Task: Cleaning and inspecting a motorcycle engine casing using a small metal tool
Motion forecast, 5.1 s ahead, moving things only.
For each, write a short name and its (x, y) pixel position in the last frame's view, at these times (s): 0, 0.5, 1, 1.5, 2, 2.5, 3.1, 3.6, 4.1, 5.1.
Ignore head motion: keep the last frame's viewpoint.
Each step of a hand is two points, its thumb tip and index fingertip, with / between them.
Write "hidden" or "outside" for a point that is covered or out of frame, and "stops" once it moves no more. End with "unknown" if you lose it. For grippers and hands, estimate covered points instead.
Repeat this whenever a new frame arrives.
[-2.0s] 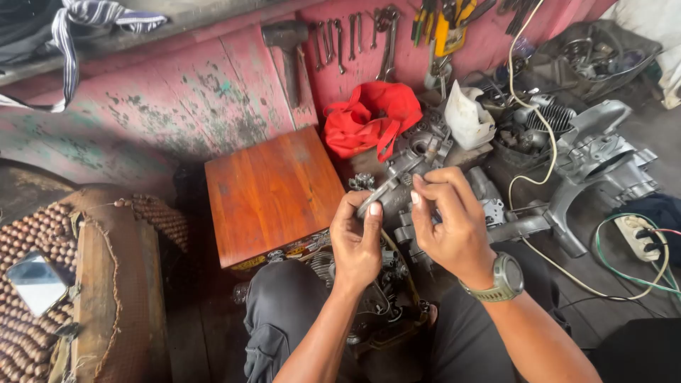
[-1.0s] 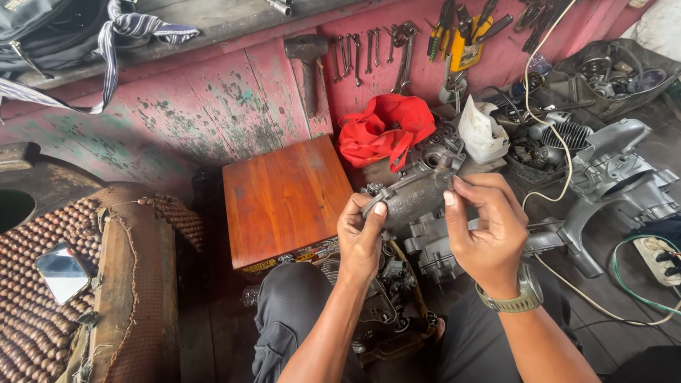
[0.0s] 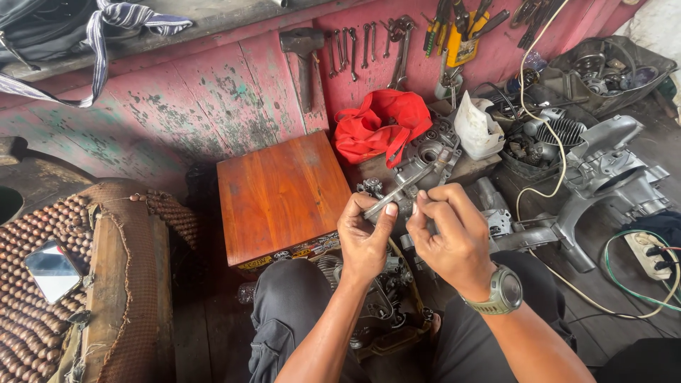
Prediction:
gray metal engine cover: (402, 190) (402, 189) (411, 188) (412, 189) (412, 190) (415, 192) (438, 205) (403, 200) (425, 212) (412, 206)
small blue-handled metal tool: hidden hidden (478, 205) (450, 176) (447, 176) hidden hidden hidden (442, 197) (434, 193)
left hand: (392, 206)/(382, 213) (395, 207)/(384, 214) (385, 204)/(378, 212) (386, 207)/(379, 216) (393, 210)/(382, 218) (397, 214)/(386, 222) (439, 230)/(424, 215) (420, 221)/(403, 222) (437, 233)/(422, 229) (425, 224)/(413, 223)
right hand: (422, 198)/(421, 209) (421, 202)/(420, 211) (489, 178)/(489, 177) (445, 180)/(452, 183) (450, 175)/(452, 185) (499, 163)/(503, 167) (464, 178)/(483, 179) (447, 194)/(450, 192) (445, 198)/(450, 205) (434, 194)/(444, 199)

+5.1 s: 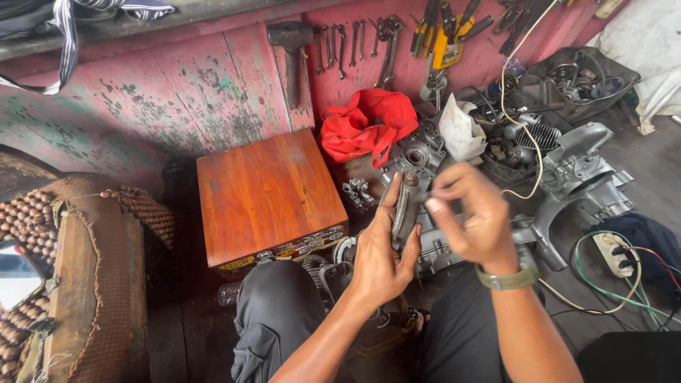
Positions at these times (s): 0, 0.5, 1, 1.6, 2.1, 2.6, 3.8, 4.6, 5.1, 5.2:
small blue-handled metal tool: (428, 196) (441, 186) (451, 182) (464, 177) (433, 197) (432, 199) (464, 188) hidden hidden hidden
left hand: (420, 227)/(407, 225) (414, 224)/(400, 220) (405, 221)/(394, 221) (404, 222)/(393, 225) (421, 232)/(405, 232) (422, 232)/(404, 236) (394, 224)/(367, 233) (402, 233)/(370, 243) (400, 232)/(367, 246) (401, 235)/(368, 248)
right hand: (428, 196)/(438, 202) (441, 188)/(449, 194) (429, 210)/(424, 208) (462, 180)/(472, 185) (426, 195)/(443, 206) (424, 201)/(437, 207) (470, 188)/(475, 192) (442, 198)/(450, 204) (454, 188)/(463, 204) (472, 182)/(479, 195)

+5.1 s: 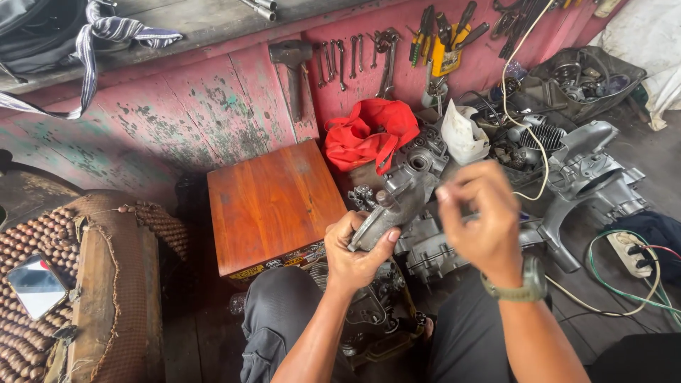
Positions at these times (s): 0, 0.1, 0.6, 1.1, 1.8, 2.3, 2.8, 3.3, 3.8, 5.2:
gray metal engine cover: (392, 215) (391, 214) (389, 215) (392, 215) (391, 215) (397, 221) (422, 216) (404, 200) (406, 202) (389, 207)
small blue-handled metal tool: hidden hidden (438, 187) (436, 188) (459, 173) (459, 176) (473, 187) (481, 185) (446, 182) (410, 199)
left hand: (396, 231)/(366, 246) (397, 234)/(366, 248) (395, 231)/(366, 246) (398, 231)/(366, 248) (380, 230)/(359, 242) (372, 224)/(358, 231) (405, 232)/(390, 192) (394, 219)/(376, 211) (400, 224)/(389, 198) (388, 224)/(382, 209)
right hand: (443, 186)/(454, 201) (461, 180)/(469, 193) (438, 189)/(449, 199) (433, 192)/(443, 204) (467, 177)/(466, 175) (445, 196)/(437, 186) (456, 191)/(448, 190) (479, 191)/(474, 148) (454, 185)/(454, 185) (425, 200)/(416, 197)

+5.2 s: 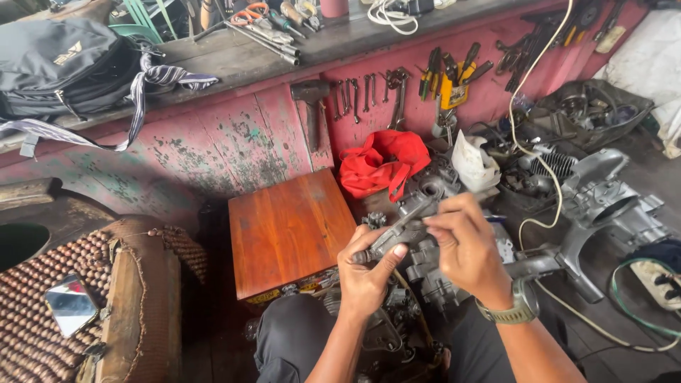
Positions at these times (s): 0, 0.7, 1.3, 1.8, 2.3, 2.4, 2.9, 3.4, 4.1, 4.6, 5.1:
gray metal engine cover: (404, 231) (407, 227) (414, 225) (413, 223) (428, 231) (433, 236) (445, 244) (438, 232) stops
small blue-handled metal tool: (424, 223) (475, 212) (479, 210) (478, 205) (490, 211) (493, 213) (505, 219) (503, 218) (499, 216) (497, 208) (476, 214)
left hand: (404, 247)/(397, 233) (399, 246)/(392, 240) (408, 238)/(403, 232) (401, 238)/(398, 230) (408, 239)/(413, 230) (412, 241)/(416, 236) (442, 264)/(425, 263) (433, 250)/(416, 253) (436, 249)/(417, 248) stops
right hand: (438, 224)/(429, 221) (451, 207)/(448, 207) (450, 215)/(446, 208) (458, 204)/(454, 197) (459, 218)/(448, 203) (466, 220)/(450, 210) (477, 227)/(458, 222) (482, 212)/(478, 194) (457, 224)/(453, 222) (452, 225)/(452, 232) (466, 212)/(460, 220)

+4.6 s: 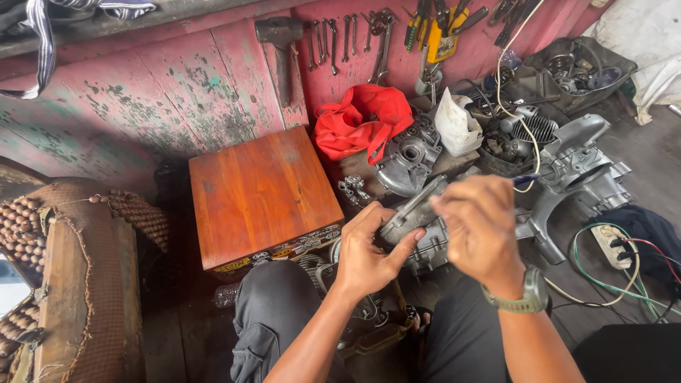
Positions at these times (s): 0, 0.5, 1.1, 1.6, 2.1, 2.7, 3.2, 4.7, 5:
gray metal engine cover: (415, 211) (418, 209) (415, 208) (411, 207) (406, 205) (402, 201) (402, 200) (407, 197) (410, 198)
small blue-handled metal tool: (492, 185) (467, 190) (483, 198) (484, 221) (466, 221) (445, 201) (449, 212) (436, 224) (439, 229)
left hand: (420, 231)/(400, 227) (423, 232)/(404, 227) (421, 230)/(402, 225) (417, 228)/(398, 223) (413, 225)/(396, 220) (406, 221)/(388, 218) (407, 224)/(387, 219) (406, 224)/(387, 225) (405, 224)/(386, 226)
right hand: (439, 203)/(438, 210) (456, 187)/(448, 196) (449, 195)/(447, 204) (430, 206)/(434, 216) (418, 218)/(416, 221) (438, 210)/(422, 200) (417, 212)/(426, 227) (423, 224)/(410, 226) (416, 227)/(405, 234)

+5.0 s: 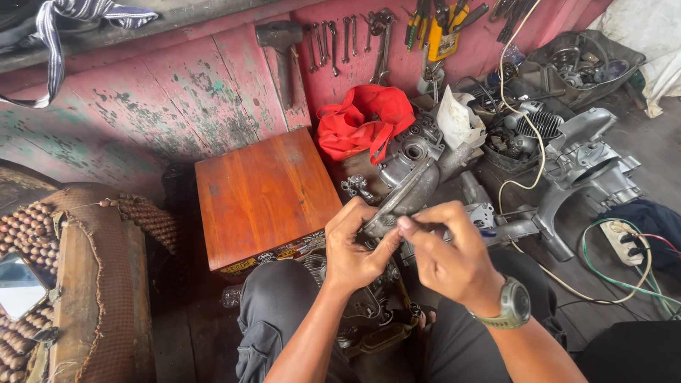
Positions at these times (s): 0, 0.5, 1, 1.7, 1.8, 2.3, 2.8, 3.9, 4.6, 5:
gray metal engine cover: (406, 197) (406, 202) (408, 203) (413, 203) (415, 202) (431, 209) (411, 203) stops
small blue-handled metal tool: (436, 227) (470, 198) (473, 190) (509, 166) (505, 160) (479, 176) (451, 193) (443, 191) (436, 215) (448, 199)
left hand: (403, 222)/(383, 225) (404, 229)/(379, 232) (405, 232)/(379, 235) (395, 230)/(373, 236) (397, 231)/(376, 236) (424, 236)/(407, 219) (412, 224)/(392, 226) (408, 227)/(391, 228) stops
right hand: (413, 225)/(403, 232) (453, 196)/(446, 200) (464, 186)/(458, 198) (500, 179)/(516, 168) (501, 179)/(517, 170) (484, 182)/(500, 174) (457, 195)/(450, 193) (443, 194)/(438, 194) (429, 215)/(420, 212) (444, 198)/(436, 195)

